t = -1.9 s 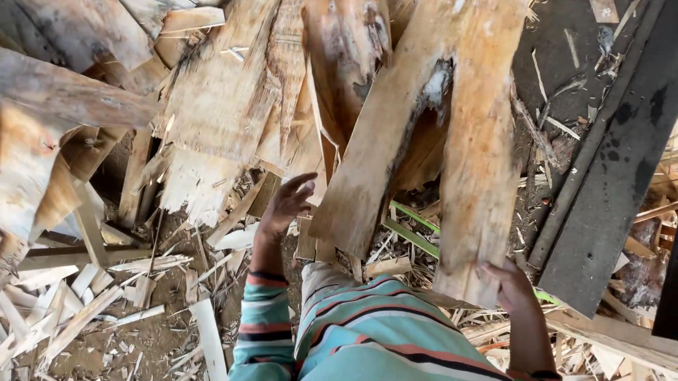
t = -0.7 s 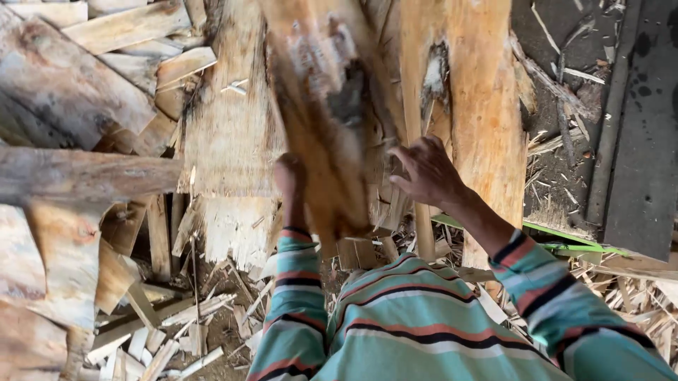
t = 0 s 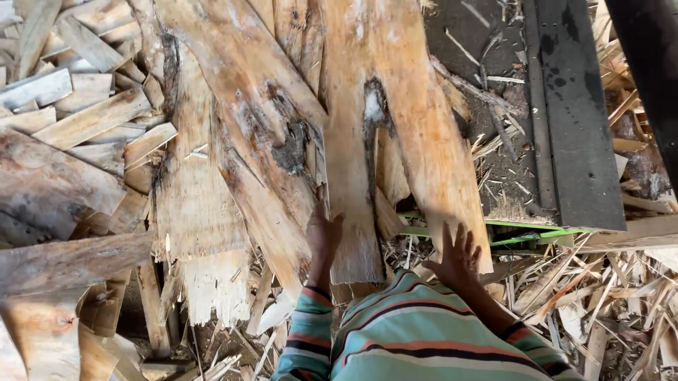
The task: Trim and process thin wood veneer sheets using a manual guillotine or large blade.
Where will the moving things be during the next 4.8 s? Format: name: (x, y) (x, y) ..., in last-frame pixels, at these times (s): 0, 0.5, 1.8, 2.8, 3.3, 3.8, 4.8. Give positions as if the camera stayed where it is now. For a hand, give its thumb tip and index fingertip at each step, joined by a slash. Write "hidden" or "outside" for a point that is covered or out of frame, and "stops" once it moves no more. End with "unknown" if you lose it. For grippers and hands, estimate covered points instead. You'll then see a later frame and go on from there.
forked orange veneer sheet: (381, 74) (412, 68) (543, 61) (554, 101) (565, 75) (561, 69) (549, 86)
narrow veneer sheet with grey bark edge: hidden hidden (428, 99) (417, 127) (385, 111) (397, 111) (384, 97)
dark grey bark piece: hidden hidden (533, 99) (551, 91) (557, 91) (553, 106) (543, 106)
left hand: (343, 213)/(320, 198) (386, 177)/(376, 186) (453, 179)/(440, 167) (417, 219)/(412, 217) (379, 238)/(374, 233) (392, 230)/(390, 228) (475, 227)/(462, 204)
right hand: (426, 263)/(448, 220) (439, 255)/(453, 223) (512, 226)/(507, 221) (511, 228)/(505, 226) (510, 228)/(502, 227) (509, 233)/(500, 228) (551, 263)/(579, 239)

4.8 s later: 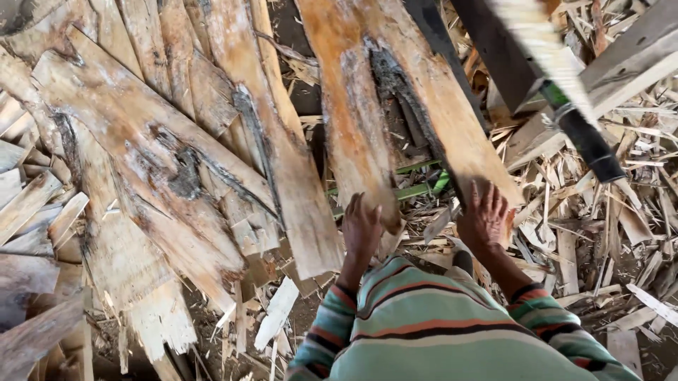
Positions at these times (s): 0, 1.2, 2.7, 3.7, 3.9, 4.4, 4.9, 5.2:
forked orange veneer sheet: (376, 58) (384, 32) (390, 48) (389, 48) (387, 48) (417, 50) (431, 61) (436, 73)
dark grey bark piece: (389, 74) (388, 77) (455, 131) hidden hidden hidden hidden hidden
left hand: (378, 208)/(358, 191) (408, 91)/(401, 93) (463, 175)/(464, 175) (365, 199)/(361, 202) (367, 191)/(361, 191) (409, 201)/(398, 201) (424, 177)/(417, 175) (434, 175)/(423, 169)
right hand: (460, 213)/(474, 181) (497, 239)/(484, 208) (497, 218)/(470, 205) (539, 208)/(528, 203) (512, 200)/(503, 199) (560, 218)/(553, 218) (563, 202)/(559, 203) (556, 195)/(568, 194)

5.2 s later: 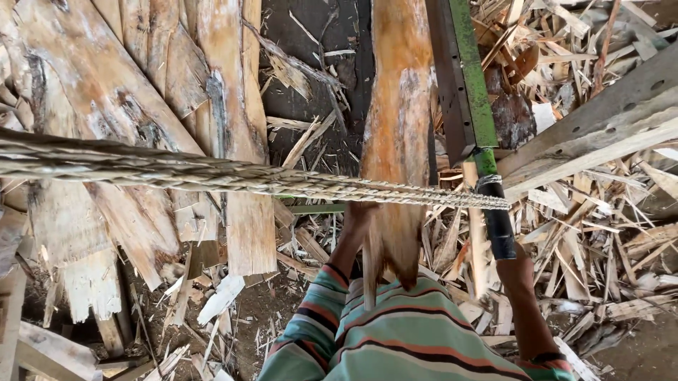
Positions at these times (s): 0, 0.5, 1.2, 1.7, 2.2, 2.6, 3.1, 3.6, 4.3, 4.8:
forked orange veneer sheet: (400, 106) (397, 115) (392, 113) (389, 116) (365, 121) (371, 103) (352, 80) (370, 117) (401, 123) (411, 137)
green guillotine blade with black handle: (468, 85) (451, 96) (446, 95) (435, 107) (447, 93) (452, 87) (449, 73) (450, 75) (462, 71) (446, 97)
left hand: (382, 205)/(375, 196) (375, 188)/(373, 184) (377, 180)/(377, 177) (373, 179)/(375, 177) (349, 181)/(339, 175) (409, 187)/(377, 159) (367, 177)/(355, 156) (354, 201)/(350, 190) (397, 230)/(381, 204) (407, 217)/(400, 206)
right hand: (494, 248)/(507, 249) (458, 238)/(465, 206) (461, 221)/(468, 192) (436, 235)/(454, 211) (457, 223)/(471, 196) (459, 220)/(472, 196) (459, 227)/(473, 203) (463, 230)/(474, 206) (480, 228)/(485, 206) (471, 231)/(480, 207)

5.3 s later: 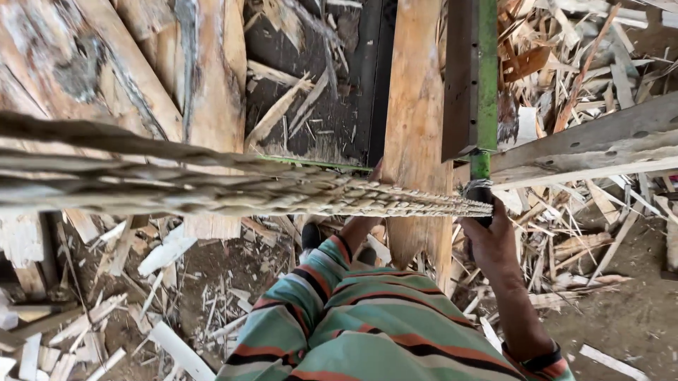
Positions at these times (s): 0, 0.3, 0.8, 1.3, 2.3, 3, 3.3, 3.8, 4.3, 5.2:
forked orange veneer sheet: (413, 111) (413, 110) (417, 94) (423, 99) (411, 69) (384, 42) (243, 46) (220, 82) (217, 98) (281, 95)
green guillotine blade with black handle: (477, 85) (462, 97) (475, 90) (477, 95) (537, 63) (537, 63) (537, 63) (501, 63) (452, 100) (471, 41)
left hand: (392, 185)/(387, 175) (395, 172)/(389, 156) (394, 134)/(390, 111) (405, 130)/(398, 109) (394, 132)/(391, 132) (393, 90)/(395, 80) (325, 81)/(323, 76) (333, 102)/(327, 102) (327, 102)/(323, 103) (340, 172)/(332, 157)
right hand: (460, 217)/(470, 197) (442, 221)/(458, 207) (454, 217)/(467, 197) (451, 222)/(467, 202) (436, 216)/(425, 208) (445, 206)/(449, 203) (508, 172)/(508, 157) (479, 210)/(484, 173) (431, 211)/(448, 194) (458, 182)/(465, 179)

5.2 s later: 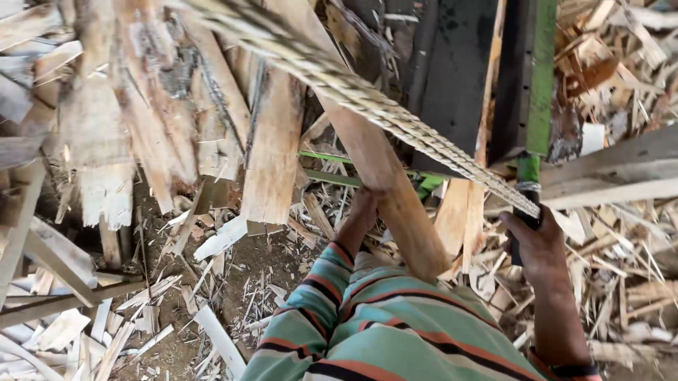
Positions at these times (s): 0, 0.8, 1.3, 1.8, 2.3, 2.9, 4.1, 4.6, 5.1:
forked orange veneer sheet: (344, 116) (328, 113) (177, 174) outside hidden hidden hidden hidden hidden
green guillotine blade with black handle: (532, 85) (543, 37) stops
veneer offcut with thin spike: (464, 206) (464, 206) (464, 206) (464, 206) (464, 206) (464, 206) (481, 172) (527, 103) (534, 115)
left hand: (387, 192)/(381, 178) (371, 185)/(368, 176) (252, 230)/(245, 222) outside (241, 255)/(241, 243) (366, 229)/(370, 218) (405, 253)/(407, 244) (412, 241)/(415, 232) (433, 240)/(434, 234)
right hand: (505, 215)/(513, 213) (429, 257)/(431, 250) (368, 240)/(364, 233) (31, 258)/(26, 225) (292, 277)/(296, 275) (356, 249)/(356, 236) (458, 225)/(463, 213) (475, 252)/(479, 236) (489, 250)/(483, 230)

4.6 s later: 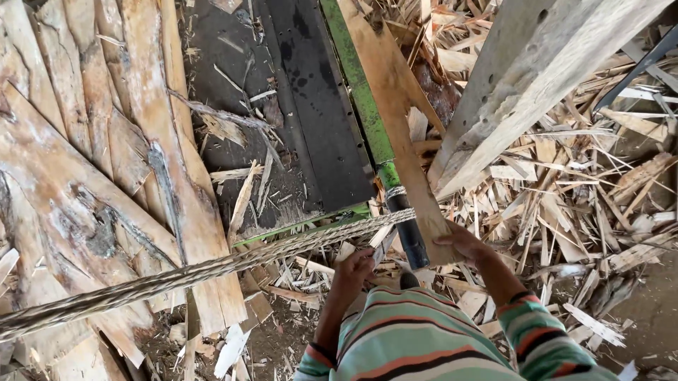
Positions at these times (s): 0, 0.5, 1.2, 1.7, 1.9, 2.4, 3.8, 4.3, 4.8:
green guillotine blade with black handle: (358, 90) (358, 90) (358, 90) (358, 90) (358, 90) (358, 90) (358, 90) (358, 90) (363, 69)
veneer offcut with thin spike: (394, 106) (402, 116) (391, 105) (384, 91) (400, 93) (400, 91) (302, 96) (306, 123) (324, 119)
left hand: (372, 264)/(372, 253) (392, 252)/(394, 244) (399, 231)/(401, 230) (400, 213)/(391, 193) (404, 218)/(397, 197) (417, 225)/(419, 206) (304, 112)/(306, 110) (329, 168)/(317, 147) (352, 168)/(337, 143)
right hand: (436, 241)/(434, 224) (441, 235)/(431, 219) (406, 180)/(402, 175) (405, 136)/(403, 114) (409, 142)/(410, 128) (416, 115)/(414, 91) (304, 134)/(314, 121) (440, 153)/(443, 141) (442, 178)/(435, 171)

